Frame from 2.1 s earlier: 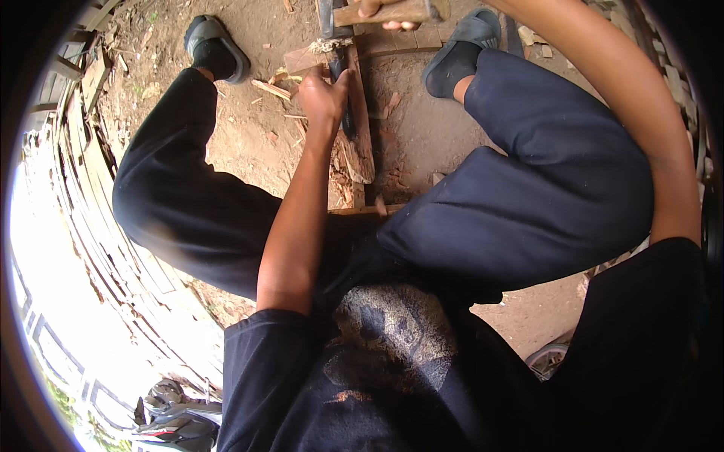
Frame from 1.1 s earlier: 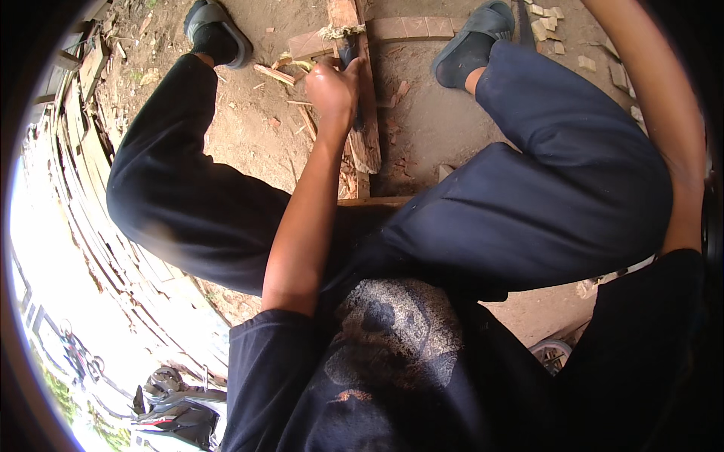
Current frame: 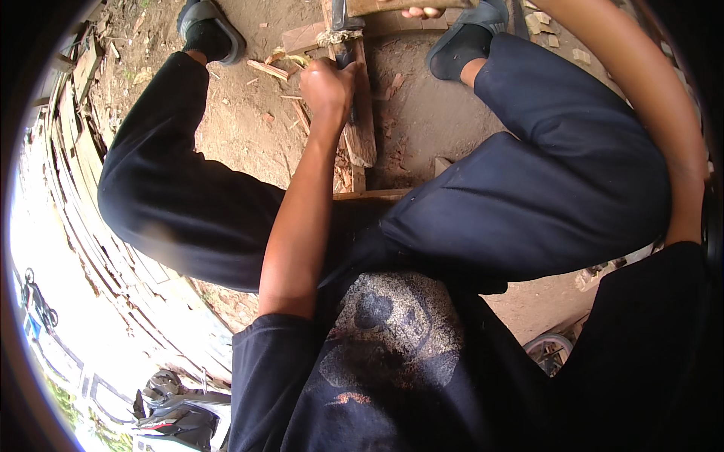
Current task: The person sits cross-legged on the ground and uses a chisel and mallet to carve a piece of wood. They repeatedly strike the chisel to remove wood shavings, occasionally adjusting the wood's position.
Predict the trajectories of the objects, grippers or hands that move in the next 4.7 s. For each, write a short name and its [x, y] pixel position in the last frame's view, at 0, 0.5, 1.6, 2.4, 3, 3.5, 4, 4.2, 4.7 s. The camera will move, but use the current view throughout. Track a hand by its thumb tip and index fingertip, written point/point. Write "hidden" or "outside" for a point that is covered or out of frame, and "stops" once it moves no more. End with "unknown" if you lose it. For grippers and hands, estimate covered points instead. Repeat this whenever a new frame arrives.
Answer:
chisel with frayed handle top: [345, 72] [342, 79] [343, 137] [278, 121] [334, 131] [342, 114] [299, 89] [324, 96] [318, 105]
wooden-handled hammer: [390, 5] [428, 32] [432, 124] [436, 121] [437, 126] [439, 128] stops
left hand: [359, 66]/[335, 75] [359, 66]/[333, 66] [364, 141]/[349, 127] [295, 78]/[291, 87] [370, 126]/[353, 118] [361, 122]/[351, 113] [333, 85]/[307, 89] [358, 84]/[336, 84] [356, 97]/[333, 83]
right hand: outside/[390, 12] [429, 37]/[415, 51] [442, 134]/[432, 115] [441, 132]/[438, 110] [420, 126]/[421, 128] [419, 127]/[425, 132] stops

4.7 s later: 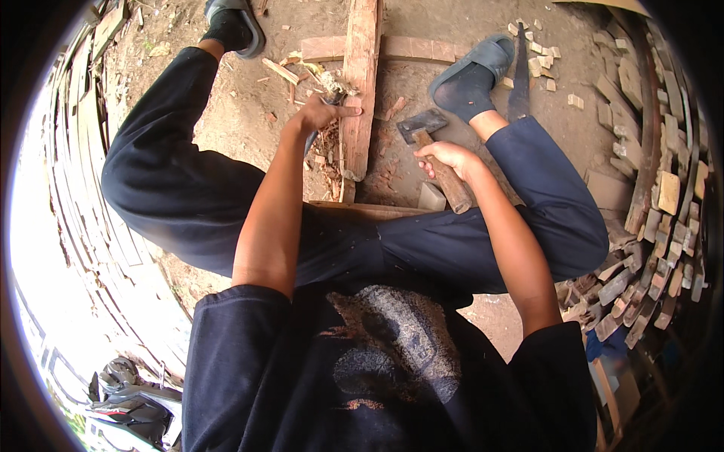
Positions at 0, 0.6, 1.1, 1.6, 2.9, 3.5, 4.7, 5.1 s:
chisel with frayed handle top: [321, 114] [345, 57] [360, 57] [355, 62] [354, 68] [347, 78] stops
wooden-handled hammer: [436, 156] [441, 148] [443, 11] [411, 3] [478, 6] [454, 27] hidden hidden
left hand: [358, 113]/[338, 96] [376, 23]/[365, 42] [381, 33]/[375, 40] [369, 35]/[368, 48] [368, 44]/[345, 55] [363, 52]/[347, 65] [357, 34]/[345, 39] [360, 41]/[346, 59]
right hand: [415, 153]/[419, 160] [421, 138]/[426, 143] outside [383, 0]/[382, 7] outside [369, 2]/[367, 9] outside outside

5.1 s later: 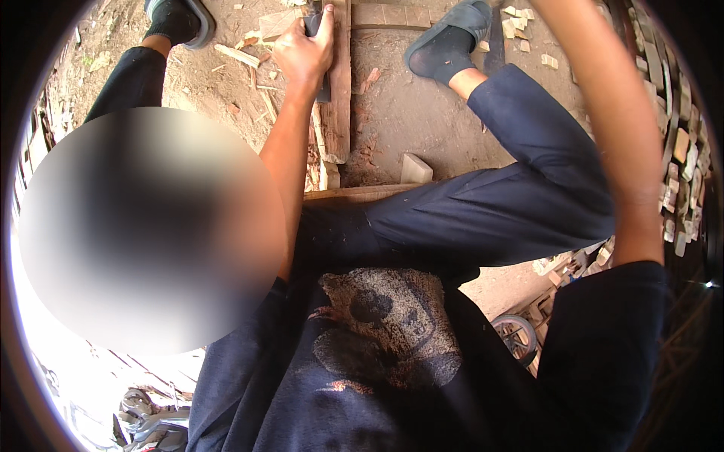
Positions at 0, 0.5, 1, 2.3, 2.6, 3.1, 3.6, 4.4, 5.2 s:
chisel with frayed handle top: [319, 47] [322, 48] [317, 50] [322, 53] [325, 54] [320, 56] [300, 65] [289, 80] [311, 82]
wooden-handled hammer: hidden [455, 1] outside [470, 2] [458, 13] [432, 13] [443, 31] [388, 117] [391, 120]
left hand: [332, 11]/[316, 32] [335, 10]/[317, 29] [328, 16]/[312, 34] [339, 25]/[314, 46] [341, 24]/[318, 46] [331, 28]/[311, 50] [301, 24]/[297, 46] [289, 41]/[286, 63] [330, 44]/[311, 68]
right hand: outside outside outside outside outside outside outside [378, 113]/[383, 93] [380, 114]/[378, 111]

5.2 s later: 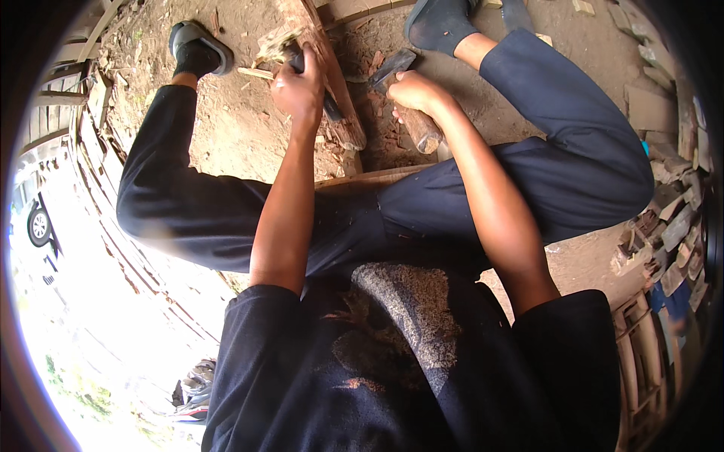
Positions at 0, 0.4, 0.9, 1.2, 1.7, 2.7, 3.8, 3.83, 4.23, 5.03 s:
chisel with frayed handle top: [310, 81] [333, 78] [331, 76] [333, 73] [337, 68] [335, 72] [339, 78] [339, 79] [336, 81] [343, 85]
wooden-handled hammer: [405, 99] [414, 102] [417, 100] [419, 91] outside outside [357, 19] [360, 17] outside [376, 25]
left hand: [310, 45]/[310, 68] [339, 44]/[323, 66] [340, 47]/[323, 67] [341, 45]/[326, 62] [345, 44]/[331, 65] [343, 50]/[329, 69] [348, 59]/[332, 75] [349, 60]/[332, 76] [348, 54]/[332, 73] [353, 65]/[334, 84]
right hand: [390, 95]/[391, 92] [397, 95]/[397, 98] [396, 95]/[399, 99] [394, 87]/[399, 89] [335, 18]/[329, 19] outside [340, 24]/[333, 25] [343, 24]/[336, 28] outside [364, 29]/[357, 36]

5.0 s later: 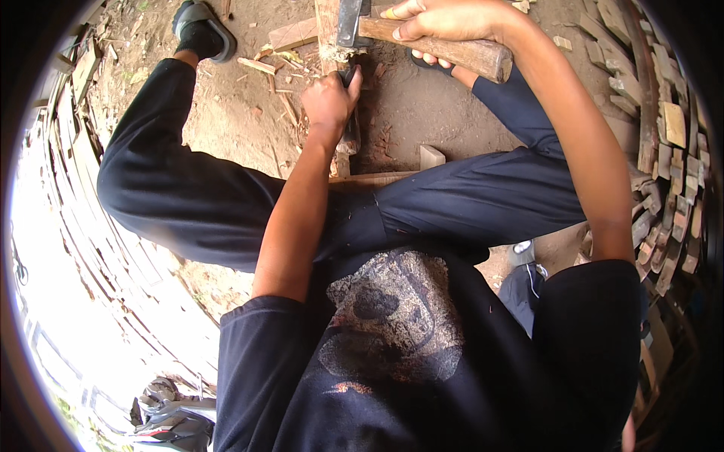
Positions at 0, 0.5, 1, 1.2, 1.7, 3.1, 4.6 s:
chisel with frayed handle top: [345, 90] [349, 101] [336, 89] [332, 87] [317, 84] [320, 87] [344, 65]
wooden-handled hammer: [412, 37] [409, 44] [423, 100] stops
left hand: [359, 72]/[336, 88] [363, 79]/[340, 95] [349, 66]/[326, 83] [342, 60]/[328, 74] [351, 74]/[305, 71] [354, 84]/[317, 70] [356, 50]/[350, 49]
right hand: [403, 38]/[390, 43] [395, 49]/[379, 48] [413, 100]/[417, 82] [408, 103]/[410, 84] [409, 105]/[411, 87] [410, 108]/[415, 96] [409, 108]/[414, 113]

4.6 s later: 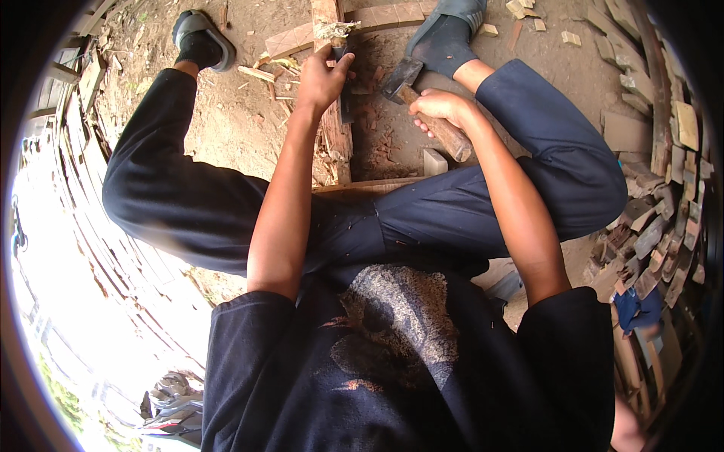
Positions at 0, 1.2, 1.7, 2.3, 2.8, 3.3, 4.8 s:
chisel with frayed handle top: [340, 71] [343, 72] [343, 73] [344, 78] [353, 79] [354, 93] [347, 70]
wooden-handled hammer: [421, 107] [401, 20] [395, 21] [400, 24] [409, 27] [420, 43] [414, 100]
left hand: [351, 56]/[346, 55] [352, 61]/[341, 55] [351, 60]/[340, 56] [349, 65]/[339, 63] [361, 67]/[347, 65] [364, 75]/[351, 71] [340, 52]/[333, 45]
right hand: [410, 112]/[415, 117] [375, 12]/[374, 13] [370, 8]/[366, 9] [375, 19]/[377, 23] [389, 24]/[383, 28] [405, 39]/[394, 37] [402, 103]/[399, 97]

